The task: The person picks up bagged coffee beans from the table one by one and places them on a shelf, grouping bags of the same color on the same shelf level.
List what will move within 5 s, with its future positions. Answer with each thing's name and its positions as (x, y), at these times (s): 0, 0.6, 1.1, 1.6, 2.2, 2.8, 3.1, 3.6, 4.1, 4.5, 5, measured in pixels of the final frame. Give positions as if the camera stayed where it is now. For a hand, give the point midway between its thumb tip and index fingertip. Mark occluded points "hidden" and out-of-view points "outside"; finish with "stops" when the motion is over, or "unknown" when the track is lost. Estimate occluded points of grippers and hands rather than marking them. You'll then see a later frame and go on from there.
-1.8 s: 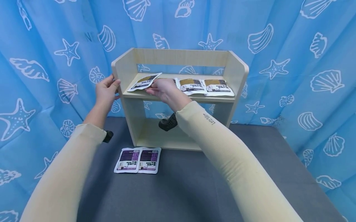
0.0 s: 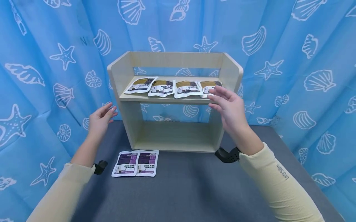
purple and white coffee bag: (126, 163) (126, 163) (126, 163) (126, 163) (126, 163) (126, 163) (126, 163) (126, 161) (125, 162) (127, 161) (132, 159)
left hand: (115, 104) (110, 121) (111, 130) (113, 143) (115, 155) (115, 165) (117, 166) (118, 166) (117, 164) (118, 164) (123, 162)
right hand: (216, 90) (236, 101) (239, 108) (234, 110) (230, 113) stops

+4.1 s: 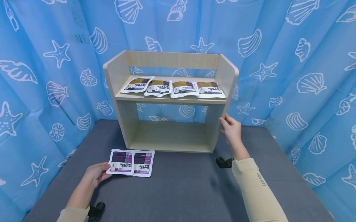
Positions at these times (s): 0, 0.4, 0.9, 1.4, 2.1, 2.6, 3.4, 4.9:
purple and white coffee bag: (121, 162) (122, 161) (127, 159) (134, 157) (147, 155) (154, 154) (163, 152) (174, 148)
left hand: (112, 164) (113, 164) (118, 162) (125, 160) (138, 157) (146, 155) (156, 154) (167, 148)

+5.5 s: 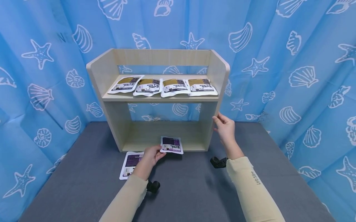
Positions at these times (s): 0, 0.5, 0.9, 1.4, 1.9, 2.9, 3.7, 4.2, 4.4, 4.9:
left hand: (165, 147) (168, 144) (169, 144) (166, 142) (158, 145) (135, 156) (124, 162) (123, 166) (123, 168) (126, 169)

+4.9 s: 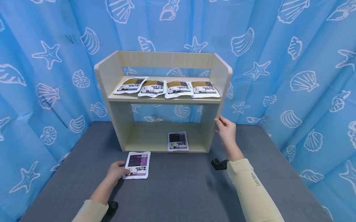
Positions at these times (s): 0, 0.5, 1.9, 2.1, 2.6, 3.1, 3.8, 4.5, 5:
purple and white coffee bag: (137, 165) (137, 165) (140, 156) (143, 154) (146, 152) (148, 148) (149, 143) (150, 140) (151, 140)
left hand: (128, 168) (130, 168) (133, 156) (136, 155) (140, 152) (143, 149) (143, 144) (142, 140) (143, 139)

